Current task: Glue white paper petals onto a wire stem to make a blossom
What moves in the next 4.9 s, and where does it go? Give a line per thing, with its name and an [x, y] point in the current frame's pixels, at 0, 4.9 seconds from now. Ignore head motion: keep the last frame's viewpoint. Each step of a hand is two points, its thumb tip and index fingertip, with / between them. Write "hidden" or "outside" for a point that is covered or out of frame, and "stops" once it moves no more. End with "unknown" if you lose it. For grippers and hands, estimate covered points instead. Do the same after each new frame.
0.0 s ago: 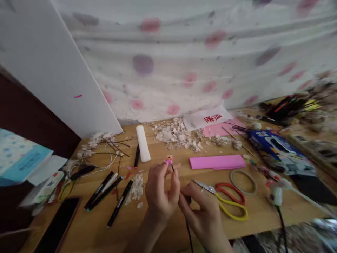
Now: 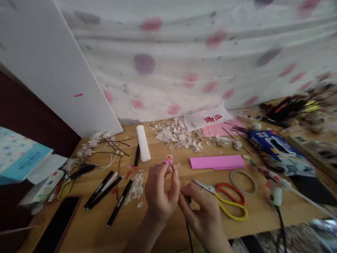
wire stem with pink blossom: [173, 169] [190, 181]
left hand: [172, 173]/[172, 161] [186, 185]/[194, 177]

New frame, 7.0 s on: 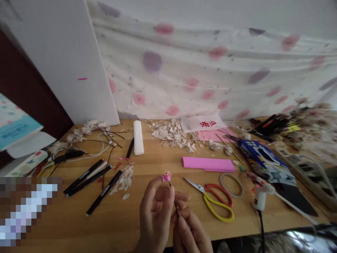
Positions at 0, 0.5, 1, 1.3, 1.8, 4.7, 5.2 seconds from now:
wire stem with pink blossom: [170, 186] [169, 192] [174, 191] [175, 191] hidden hidden [170, 194]
small red paper piece: [118, 166] [118, 166] [118, 166] [118, 166] [118, 166] [162, 184] [161, 185]
left hand: [169, 185]/[168, 178] [166, 196]/[168, 183] [169, 194]/[171, 179] [172, 195]/[171, 181] [153, 186]/[147, 164] [161, 180]/[155, 170] [159, 181]/[152, 170]

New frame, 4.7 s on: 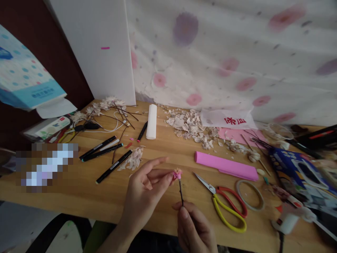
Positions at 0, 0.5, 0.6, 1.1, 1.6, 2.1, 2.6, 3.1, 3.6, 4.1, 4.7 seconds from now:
wire stem with pink blossom: hidden [180, 187] [179, 187] [182, 186] [183, 185] [183, 185] [183, 185] [183, 185] [183, 184] [183, 185] [188, 184]
left hand: [175, 172]/[169, 159] [173, 172]/[165, 158] [173, 172]/[165, 157] [175, 173]/[164, 154] [178, 172]/[167, 155] [177, 173]/[165, 156] [176, 173]/[164, 157] stops

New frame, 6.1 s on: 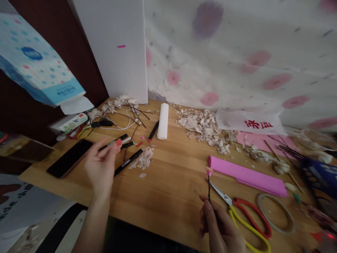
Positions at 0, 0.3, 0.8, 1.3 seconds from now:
wire stem with pink blossom: [209, 185] [199, 185] [195, 185] [196, 192]
small red paper piece: [119, 143] [142, 145] stops
left hand: [115, 146]/[107, 140] [123, 150]/[122, 145] [162, 162]/[162, 162] [198, 195]/[202, 186]
right hand: [204, 204]/[197, 198] [197, 202]/[190, 197] [195, 202]/[184, 206] unknown

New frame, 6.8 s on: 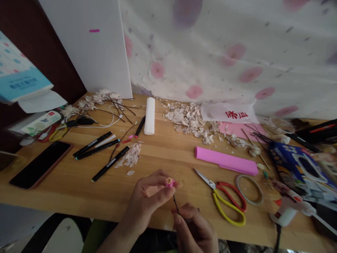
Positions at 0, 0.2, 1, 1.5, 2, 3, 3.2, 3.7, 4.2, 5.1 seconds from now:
wire stem with pink blossom: [173, 195] [174, 194] [173, 216] [176, 225] [182, 225] [173, 204] [171, 209] [176, 209] [176, 205] [173, 212]
left hand: [176, 187]/[177, 186] [175, 185]/[175, 186] [182, 215]/[182, 217] [191, 231]/[191, 234] [197, 233]/[197, 234] [173, 198]/[179, 207] [180, 214]/[179, 214] [182, 208]/[184, 215] [187, 208]/[185, 206] [178, 228]/[173, 199]

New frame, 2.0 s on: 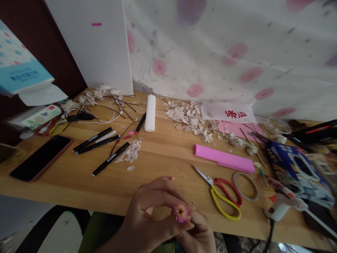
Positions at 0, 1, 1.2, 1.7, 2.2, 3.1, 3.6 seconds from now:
wire stem with pink blossom: [182, 215] [173, 197] [171, 200] [176, 201] [176, 198] [173, 204] [172, 207]
left hand: [197, 220]/[197, 221] [174, 190]/[179, 198] [181, 204]/[179, 204] [183, 199]/[184, 205] [187, 199]/[185, 197] [179, 216]/[175, 190] [170, 184]/[172, 197]
right hand: [169, 226]/[169, 227] [170, 221]/[169, 219] [168, 220]/[167, 221] [166, 218]/[167, 220] [167, 216]/[168, 217] [169, 218]/[168, 222] [170, 219]/[166, 222]

